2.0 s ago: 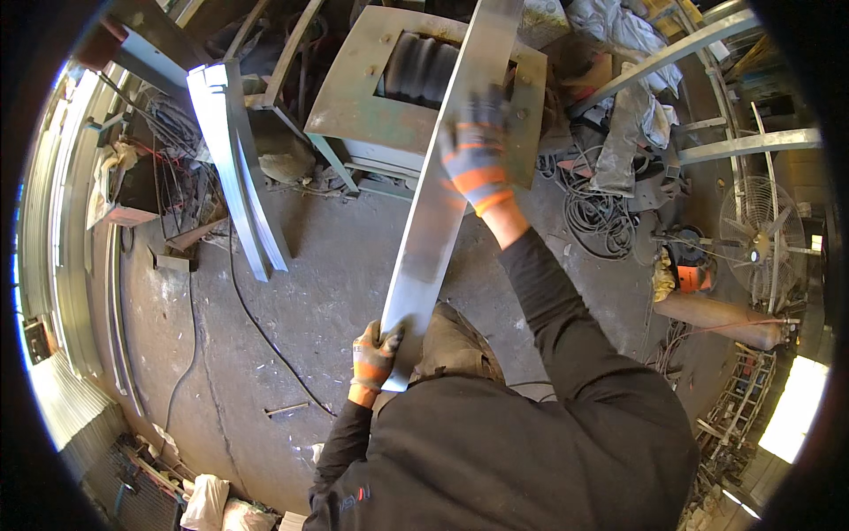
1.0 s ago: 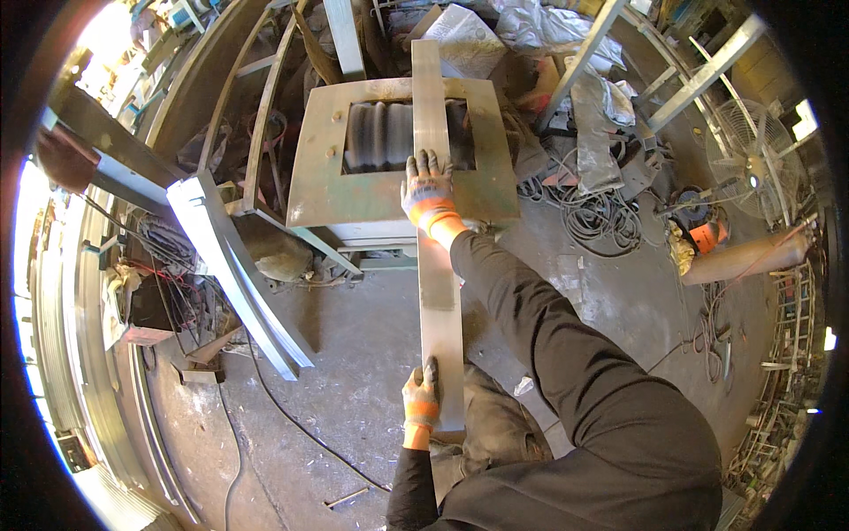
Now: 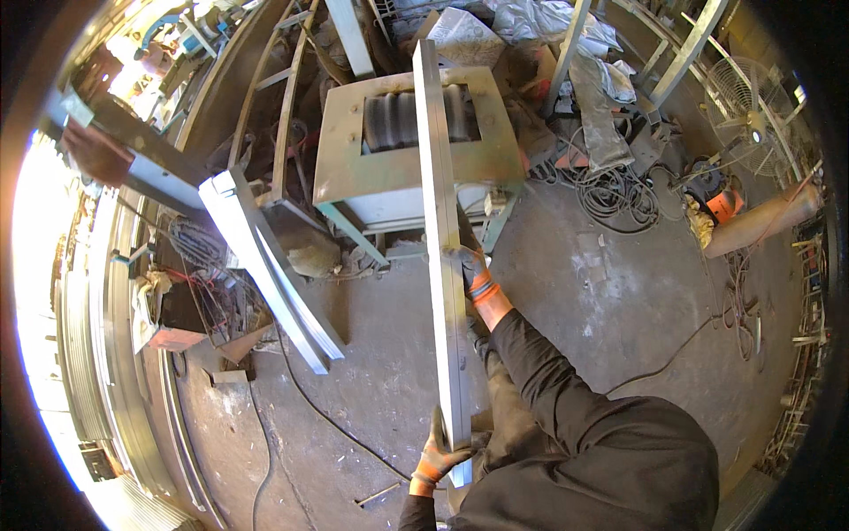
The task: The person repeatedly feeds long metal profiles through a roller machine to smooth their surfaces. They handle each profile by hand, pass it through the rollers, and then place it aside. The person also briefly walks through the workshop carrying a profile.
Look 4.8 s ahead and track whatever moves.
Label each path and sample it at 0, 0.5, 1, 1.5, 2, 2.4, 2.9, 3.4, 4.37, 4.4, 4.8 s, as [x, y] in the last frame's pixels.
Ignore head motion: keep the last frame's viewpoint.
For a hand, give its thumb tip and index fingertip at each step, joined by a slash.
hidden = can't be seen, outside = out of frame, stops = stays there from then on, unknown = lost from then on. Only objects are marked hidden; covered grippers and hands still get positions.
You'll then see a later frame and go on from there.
first pair of silver rectangular metal profiles: [444, 259] [433, 134] [433, 194] [428, 313] [433, 310] [445, 230] [451, 180] [449, 221] [432, 193] [431, 180] [425, 123]
left hand: [473, 451]/[436, 408] [468, 249]/[432, 212] [469, 337]/[433, 300] [462, 479]/[431, 459] [452, 469]/[442, 434] [464, 397]/[457, 381] [456, 292]/[476, 292] [460, 351]/[474, 345] [458, 343]/[426, 308] [457, 319]/[429, 282] [444, 241]/[426, 207]
right hand: [446, 241]/[439, 222] [400, 107]/[414, 90] [410, 167]/[413, 142] [400, 319]/[410, 279] [431, 257]/[422, 237] [426, 211]/[464, 183] [433, 142]/[443, 112] [433, 195]/[440, 157] [417, 177]/[429, 145] [418, 162]/[426, 131] [413, 114]/[420, 89]

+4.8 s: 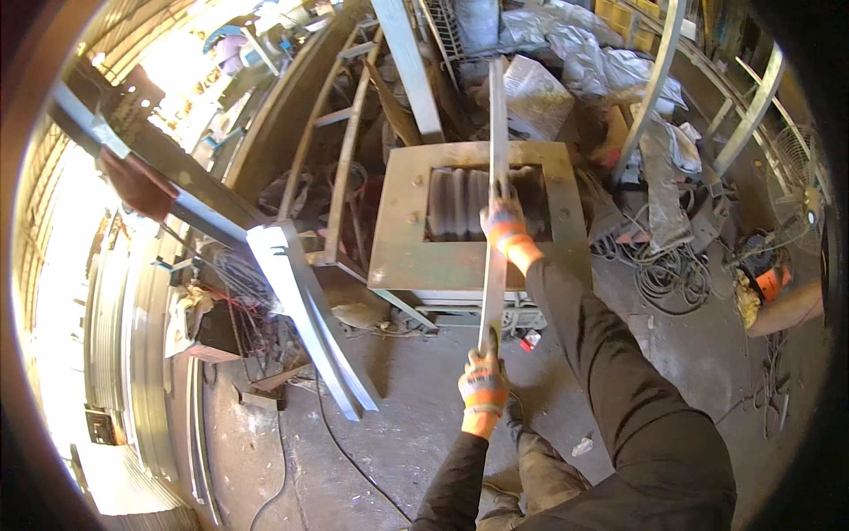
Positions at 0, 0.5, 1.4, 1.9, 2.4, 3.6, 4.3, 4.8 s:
first pair of silver rectangular metal profiles: [497, 226] [489, 384] [448, 510] [444, 520] [472, 437] [500, 346] [468, 427] [493, 283]
left hand: [500, 362]/[487, 328] [481, 519]/[468, 499] outside outside outside [483, 476]/[479, 472] outside [506, 448]/[460, 419]
right hand: [483, 206]/[493, 177] [474, 393]/[491, 357] [458, 518]/[445, 513] [447, 524]/[439, 514] [476, 421]/[520, 382] [478, 318]/[485, 286] [466, 415]/[473, 389] [457, 273]/[473, 238]

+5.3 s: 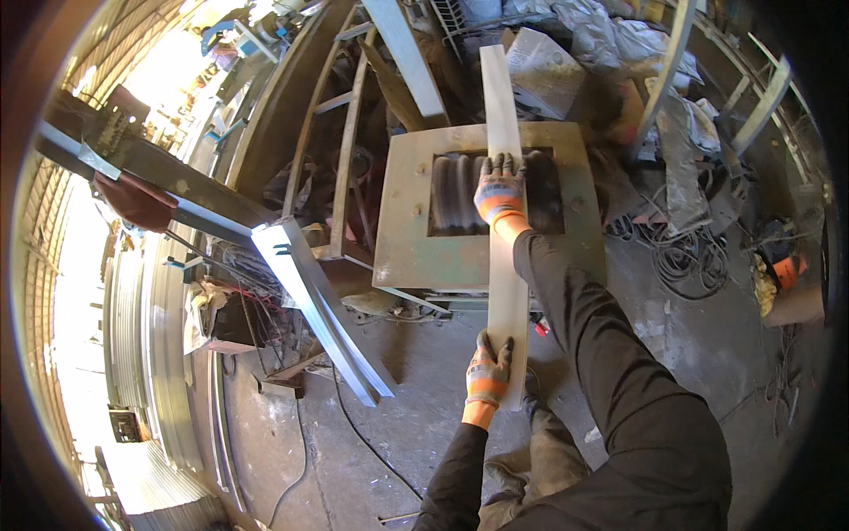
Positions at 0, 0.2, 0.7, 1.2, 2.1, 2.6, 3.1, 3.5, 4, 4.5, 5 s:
first pair of silver rectangular metal profiles: [508, 223] [509, 263] [493, 425] [449, 455] outside outside outside outside outside [509, 395] [507, 258]
left hand: [510, 340]/[488, 331] [503, 393]/[489, 383] [477, 526]/[464, 514] outside outside outside outside outside outside outside [502, 391]/[493, 403]
right hand: [483, 180]/[491, 157] [484, 227]/[492, 199] [471, 409]/[484, 379] [437, 479]/[451, 455] outside outside outside outside outside [523, 412]/[527, 380] [467, 192]/[483, 163]

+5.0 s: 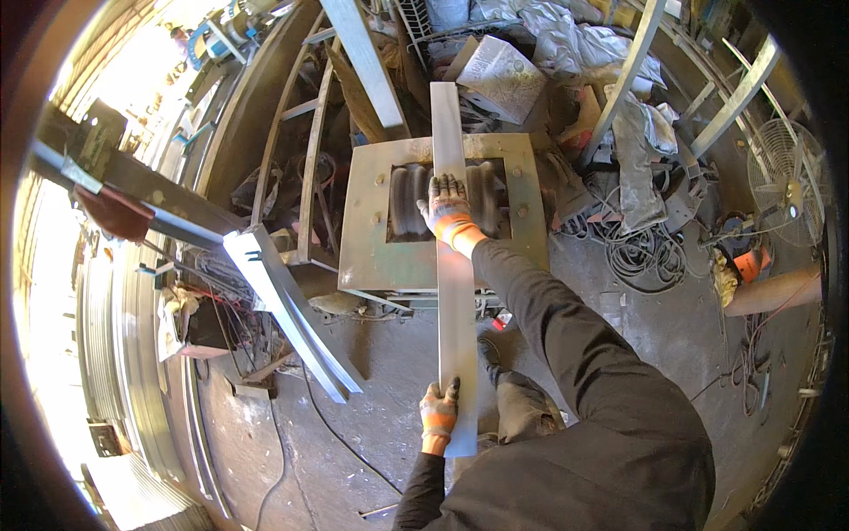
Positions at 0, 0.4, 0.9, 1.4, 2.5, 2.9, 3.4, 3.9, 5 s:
first pair of silver rectangular metal profiles: [455, 263] [471, 244] [476, 271] [464, 289] [453, 324] [489, 245] [489, 301] [404, 366] [231, 358]
left hand: [455, 379]/[449, 390] [457, 340]/[457, 354] [452, 393]/[451, 399] [441, 416]/[436, 422] [427, 471]/[424, 475] [454, 341]/[457, 356] [446, 429]/[446, 432] outside [229, 378]/[187, 362]
right hand: [420, 204]/[435, 177] [426, 177]/[437, 155] [432, 224]/[436, 199] [422, 243]/[428, 219] [411, 320]/[419, 293] [435, 172]/[445, 151] [446, 260]/[450, 235] [370, 435]/[356, 418] [253, 414]/[238, 384]

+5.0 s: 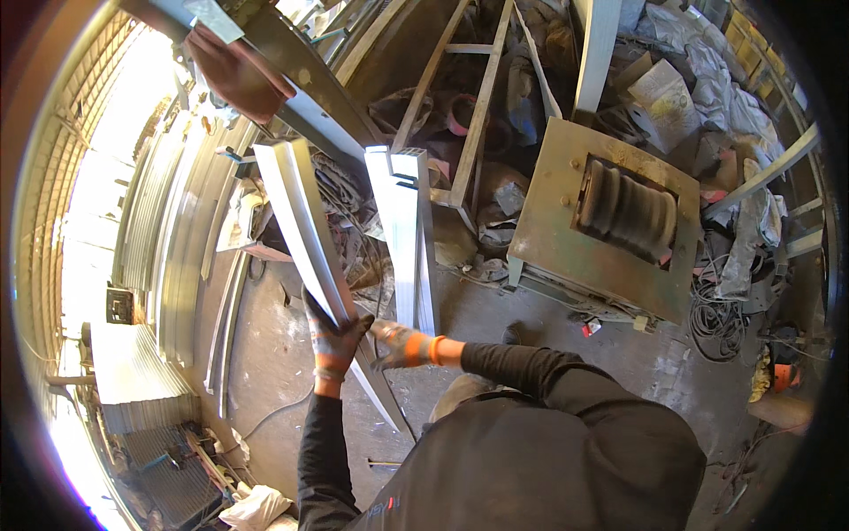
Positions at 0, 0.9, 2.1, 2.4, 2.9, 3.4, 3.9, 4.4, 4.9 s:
first pair of silver rectangular metal profiles: [325, 279] [385, 238] [389, 246] stops
second pair of silver rectangular metal profiles: [405, 259] [430, 272] [460, 312] [471, 256] [538, 276] [577, 294] [569, 293] [566, 294] [601, 290]
left hand: [370, 322]/[311, 287] [381, 234]/[348, 220] [446, 354]/[448, 322] [522, 382]/[490, 350] [552, 510]/[532, 482] [497, 491]/[485, 478] [512, 484]/[497, 480] [516, 483]/[499, 479] [555, 414]/[568, 428]
right hand: [375, 367]/[362, 325] [406, 213]/[413, 193] [557, 327]/[576, 252] [607, 357]/[647, 271] [544, 452]/[547, 434] [641, 417]/[625, 410] [623, 354]/[618, 338] [610, 351]/[627, 327] [638, 278]/[663, 255]

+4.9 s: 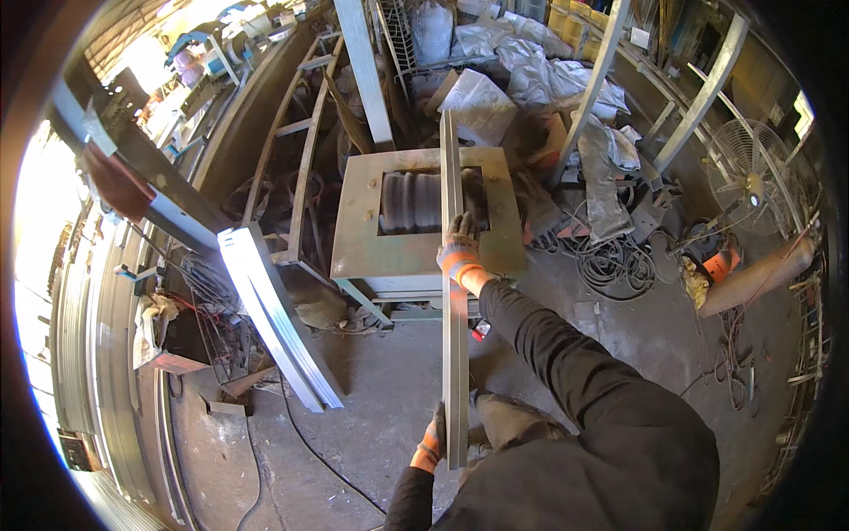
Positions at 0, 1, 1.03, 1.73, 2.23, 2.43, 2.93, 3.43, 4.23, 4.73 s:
second pair of silver rectangular metal profiles: [455, 285] [453, 327] [452, 338] [431, 339] [443, 218] [443, 228] [441, 355] [420, 415] [445, 303] [437, 224]
left hand: [435, 402]/[460, 412] [439, 432]/[460, 447] [438, 445]/[459, 460] [436, 493]/[412, 486] [451, 320]/[432, 313] [452, 337]/[433, 329] [455, 484]/[432, 478] outside [453, 435]/[449, 423] [441, 312]/[437, 306]
right hand: [443, 242]/[459, 212] [439, 281]/[444, 249] [438, 296]/[443, 264] [422, 305]/[435, 278] [433, 161]/[440, 142] [433, 175]/[438, 155] [429, 312]/[433, 284] [419, 406]/[450, 382] [418, 264]/[429, 239] [413, 167]/[421, 154]

